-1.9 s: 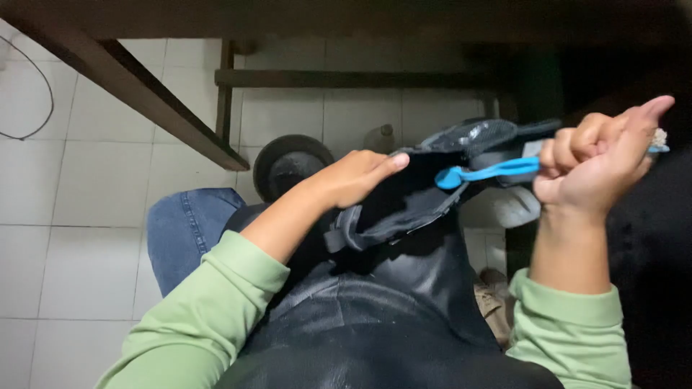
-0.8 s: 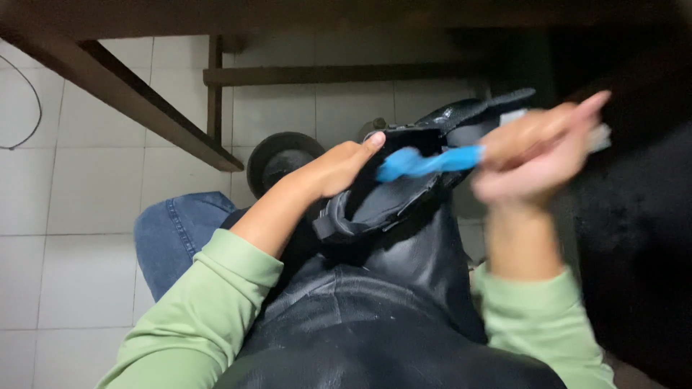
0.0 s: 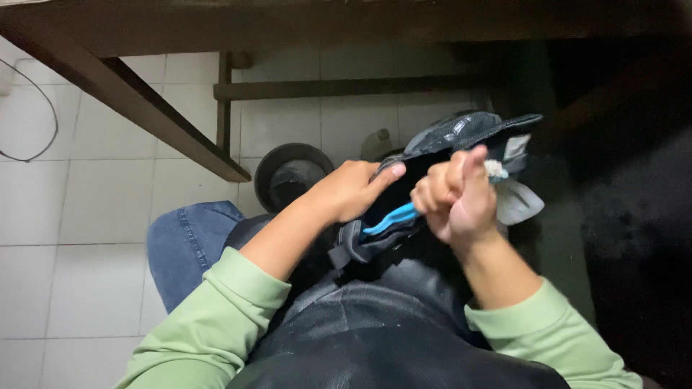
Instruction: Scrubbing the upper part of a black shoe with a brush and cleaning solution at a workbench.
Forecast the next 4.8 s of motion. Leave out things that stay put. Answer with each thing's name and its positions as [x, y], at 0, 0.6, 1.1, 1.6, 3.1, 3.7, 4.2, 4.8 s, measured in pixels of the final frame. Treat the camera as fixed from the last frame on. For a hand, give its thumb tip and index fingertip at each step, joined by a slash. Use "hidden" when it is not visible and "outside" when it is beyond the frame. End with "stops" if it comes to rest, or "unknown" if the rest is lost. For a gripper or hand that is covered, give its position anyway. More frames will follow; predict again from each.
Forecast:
black shoe: [413, 175] [419, 185] [417, 183] [406, 178] [423, 172] [405, 180] [400, 175] [398, 177]
blue long-handled brush: [430, 202] [527, 147] [436, 206] [464, 198] [450, 226] [438, 185] [404, 203] [426, 170]
left hand: [402, 167]/[375, 198] [393, 155]/[392, 173] [402, 168]/[398, 187] [386, 151]/[389, 150] [410, 166]/[400, 140] [382, 161]/[386, 153] [378, 161]/[384, 168] [378, 159]/[388, 166]
right hand: [482, 150]/[458, 193] [617, 81]/[569, 122] [485, 149]/[463, 191] [513, 231]/[495, 214] [491, 254]/[472, 285] [474, 199]/[439, 220] [419, 231]/[408, 259] [457, 171]/[428, 194]

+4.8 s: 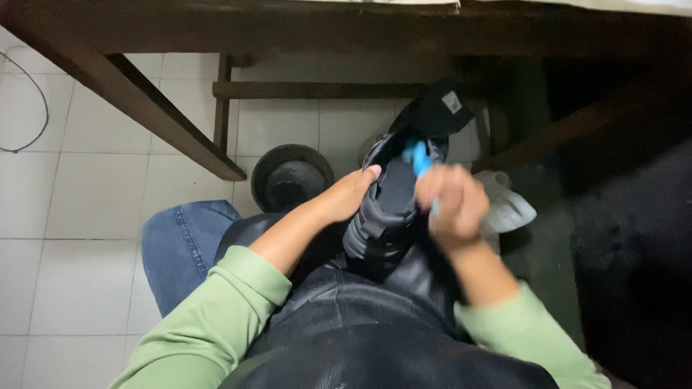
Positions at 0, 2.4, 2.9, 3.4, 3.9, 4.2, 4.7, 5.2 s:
black shoe: [396, 184] [395, 186] [396, 177] [388, 175] [403, 169] [402, 172] [406, 177] [400, 176]
blue long-handled brush: [427, 178] outside outside outside outside outside outside outside
left hand: [378, 166]/[386, 172] [384, 188]/[372, 145] [389, 166]/[385, 122] [396, 165]/[376, 124] [403, 164]/[395, 119] [401, 170]/[393, 119] stops
right hand: [458, 180]/[428, 202] outside outside outside outside outside unknown

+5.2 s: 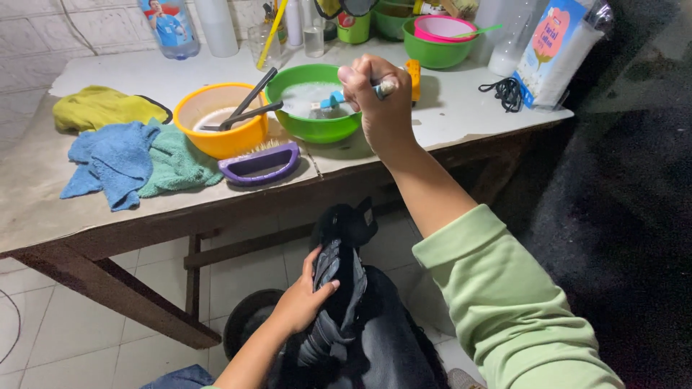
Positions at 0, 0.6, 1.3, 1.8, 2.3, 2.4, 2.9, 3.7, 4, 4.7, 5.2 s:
black shoe: [337, 286] [339, 284] [338, 284] [339, 285] [326, 301] [314, 308] [317, 311] [312, 306] [316, 312] [313, 308] [318, 306]
blue long-handled brush: [355, 95] [353, 97] [362, 119] [370, 117] [419, 252] [409, 311] [350, 309] [342, 342] [336, 313] [340, 316] [354, 332]
left hand: [335, 282]/[321, 247] [337, 282]/[321, 247] [335, 279]/[321, 246] [333, 276]/[327, 233] [312, 293]/[304, 261] [302, 300]/[291, 268] [315, 311]/[294, 278] [310, 302]/[295, 270] [308, 306]/[297, 276] [306, 305]/[293, 274] [313, 310]/[300, 274]
right hand: [343, 71]/[367, 98] [360, 62]/[361, 107] [377, 114]/[377, 140] [387, 117]/[381, 151] [517, 316]/[506, 316] [477, 356]/[479, 369] [345, 331]/[361, 341] [337, 374]/[348, 384] [329, 331]/[348, 340] [328, 341]/[344, 353] [347, 340]/[357, 350]

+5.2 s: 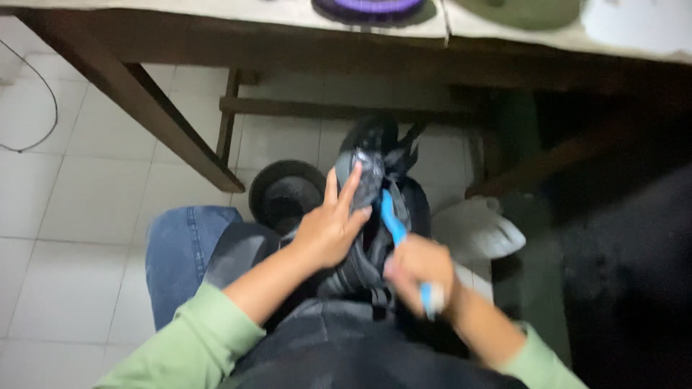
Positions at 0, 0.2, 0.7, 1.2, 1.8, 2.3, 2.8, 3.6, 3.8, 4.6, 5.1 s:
blue long-handled brush: [407, 249] [407, 238] [397, 259] [414, 219] [479, 223] [477, 210] [532, 191] [440, 200] [474, 198] [461, 187] [484, 188]
right hand: [398, 254]/[402, 265] [395, 267]/[405, 278] [375, 280]/[386, 289] [408, 204]/[408, 240] [509, 209]/[512, 222] [522, 181]/[480, 205] [560, 182]/[530, 162] [447, 170]/[431, 206] [504, 174]/[468, 201] [496, 167]/[458, 187] [535, 163]/[486, 187]

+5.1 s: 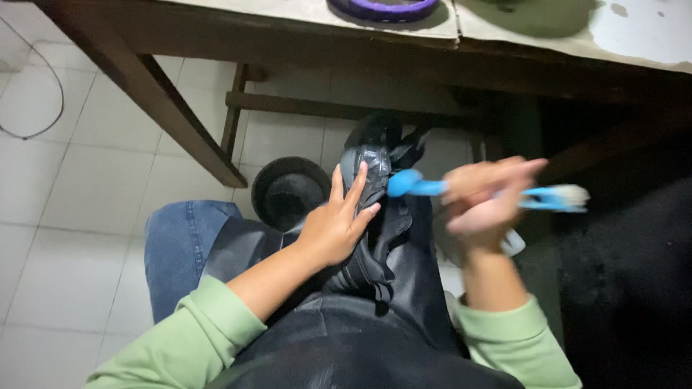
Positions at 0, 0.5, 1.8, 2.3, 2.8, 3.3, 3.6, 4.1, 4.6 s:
black shoe: [376, 205] [374, 207] [372, 210] [406, 203] [399, 192] [397, 195] [390, 196] [381, 217] [392, 207]
blue long-handled brush: [487, 192] [505, 184] [540, 159] outside outside outside outside [691, 162] [459, 234]
left hand: [375, 207]/[365, 164] [374, 211]/[363, 166] [367, 193]/[361, 155] [403, 164]/[424, 148] [399, 156]/[417, 130] [397, 159]/[413, 132] [387, 165]/[403, 133] [376, 199]/[368, 156] [393, 220]/[383, 167]
right hand: [537, 169]/[488, 191] [548, 156]/[497, 184] [554, 125]/[476, 160] outside outside outside outside outside/[686, 149] [480, 204]/[450, 235]

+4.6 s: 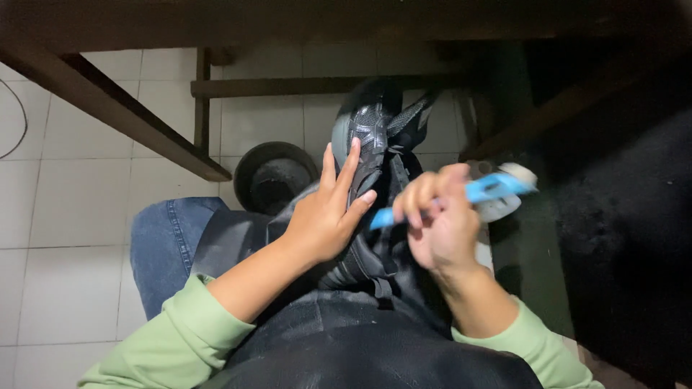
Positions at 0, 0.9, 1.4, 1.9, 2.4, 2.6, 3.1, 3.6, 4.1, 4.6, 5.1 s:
black shoe: [373, 182] [373, 179] [373, 181] [372, 180] [364, 180] [362, 177] [360, 174] [362, 177] [373, 178] [366, 179] [363, 179]
blue long-handled brush: [446, 201] [509, 172] [497, 175] [435, 208] [467, 154] [427, 174] [417, 178] [458, 155] [464, 217] [548, 187] [460, 216]
left hand: [375, 195]/[360, 140] [367, 200]/[360, 150] [371, 202]/[363, 152] [372, 201]/[363, 147] [352, 193]/[351, 147] [350, 191]/[352, 149] [354, 190]/[353, 148] [355, 191]/[350, 147] [374, 198]/[360, 147] [359, 191]/[348, 148] [362, 194]/[345, 142]
right hand: [465, 166]/[436, 203] [564, 135]/[524, 169] [537, 132]/[505, 169] [455, 170]/[432, 207] [497, 113]/[461, 143] [444, 133]/[424, 167] [421, 147]/[402, 185] [463, 114]/[450, 164] [491, 184]/[455, 230] [618, 168]/[563, 188] [489, 187]/[454, 216]

